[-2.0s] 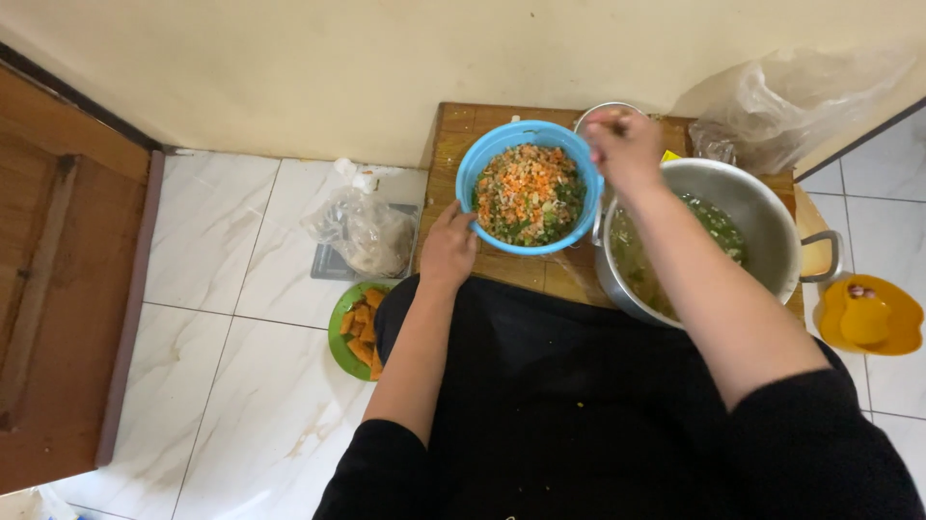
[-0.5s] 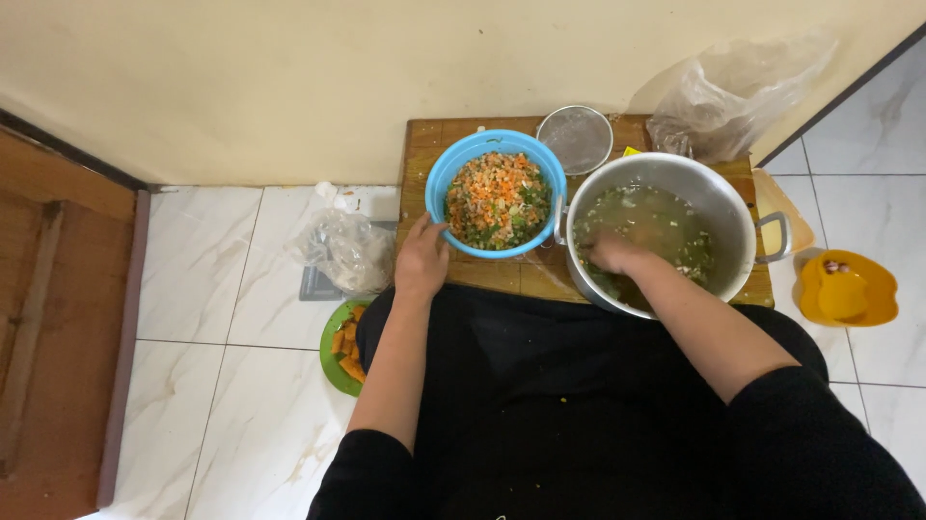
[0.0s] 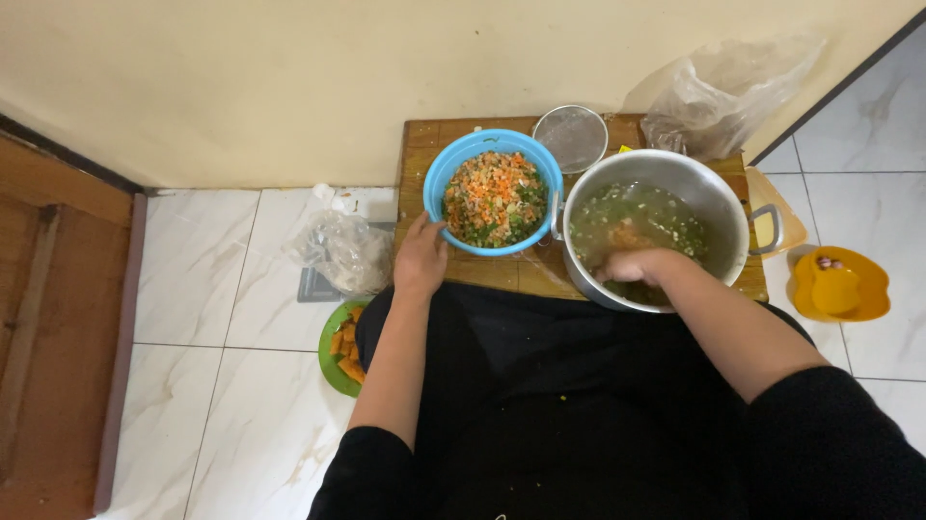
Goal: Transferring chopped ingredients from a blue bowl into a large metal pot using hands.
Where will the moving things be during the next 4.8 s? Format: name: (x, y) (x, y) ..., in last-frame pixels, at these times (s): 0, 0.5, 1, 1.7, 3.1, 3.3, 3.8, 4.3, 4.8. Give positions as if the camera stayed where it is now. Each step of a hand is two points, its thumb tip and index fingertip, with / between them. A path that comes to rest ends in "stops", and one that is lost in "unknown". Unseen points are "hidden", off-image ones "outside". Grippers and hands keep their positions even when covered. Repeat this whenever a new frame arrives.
handful of chopped vegetables: hidden (617, 280) (593, 262) (610, 237) (638, 185) (638, 186) (625, 175) (497, 170) hidden
right hand: (594, 275)/(601, 277) (594, 266)/(594, 260) (580, 236)/(575, 245) (595, 210)/(597, 223) (626, 151)/(630, 174) (625, 152)/(631, 174) (613, 145)/(627, 167) (499, 161)/(493, 143) (491, 175)/(480, 161)

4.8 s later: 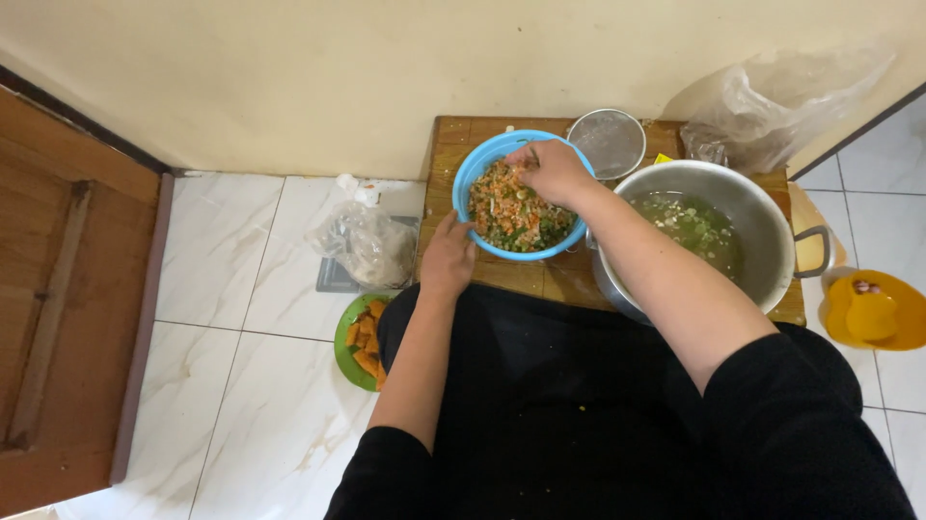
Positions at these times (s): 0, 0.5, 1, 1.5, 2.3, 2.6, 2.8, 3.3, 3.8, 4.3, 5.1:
handful of chopped vegetables: hidden hidden hidden hidden hidden hidden (648, 301) (660, 253) (687, 236) (690, 234) (698, 216)
right hand: (522, 180)/(512, 166) (599, 125)/(589, 133) (644, 221)/(659, 213) (661, 253)/(669, 245) (640, 294)/(656, 291) (630, 306)/(640, 304) (623, 286)/(626, 281) (643, 222)/(641, 237) (667, 211)/(665, 216) (677, 206)/(678, 205) (695, 186)/(695, 191)

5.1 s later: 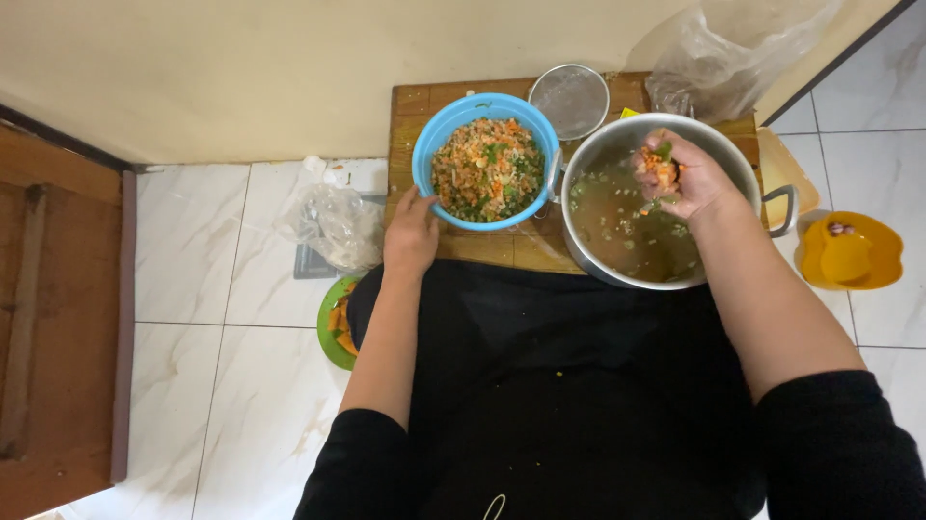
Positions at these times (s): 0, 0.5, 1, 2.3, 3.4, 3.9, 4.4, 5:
handful of chopped vegetables: (660, 169) (617, 113) (482, 149) hidden hidden hidden hidden hidden
right hand: (655, 137)/(656, 143) (602, 89)/(604, 85) (487, 122)/(486, 105) (466, 131)/(473, 142) (564, 122)/(553, 120) (613, 187)/(633, 172) (595, 210)/(612, 190) (592, 245)/(604, 240)

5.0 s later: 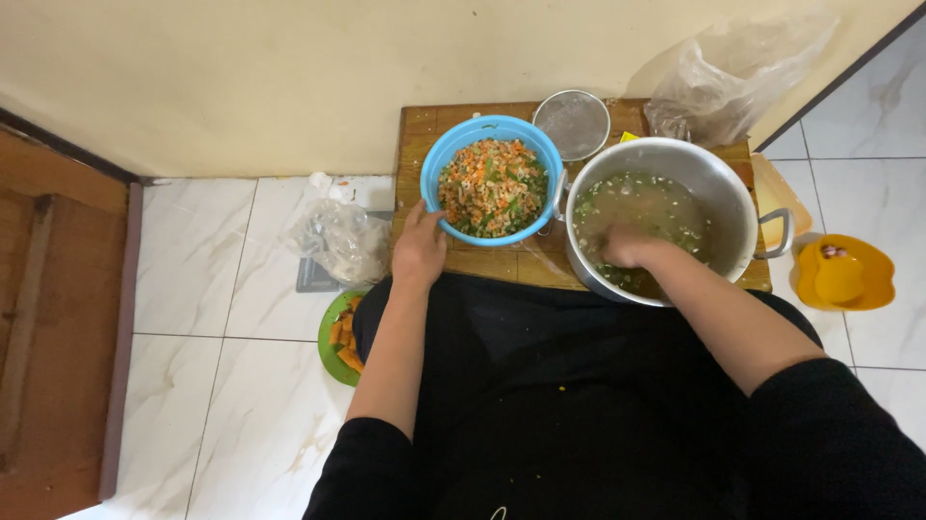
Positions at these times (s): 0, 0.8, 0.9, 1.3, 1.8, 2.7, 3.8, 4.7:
handful of chopped vegetables: hidden hidden hidden (593, 256) (625, 200) (633, 167) (540, 149) (476, 174)
right hand: (596, 258)/(607, 253) (580, 263)/(588, 274) (575, 258)/(584, 274) (581, 227)/(579, 237) (628, 164)/(623, 191) (640, 127)/(634, 155) (536, 113)/(543, 124) (486, 159)/(480, 149)

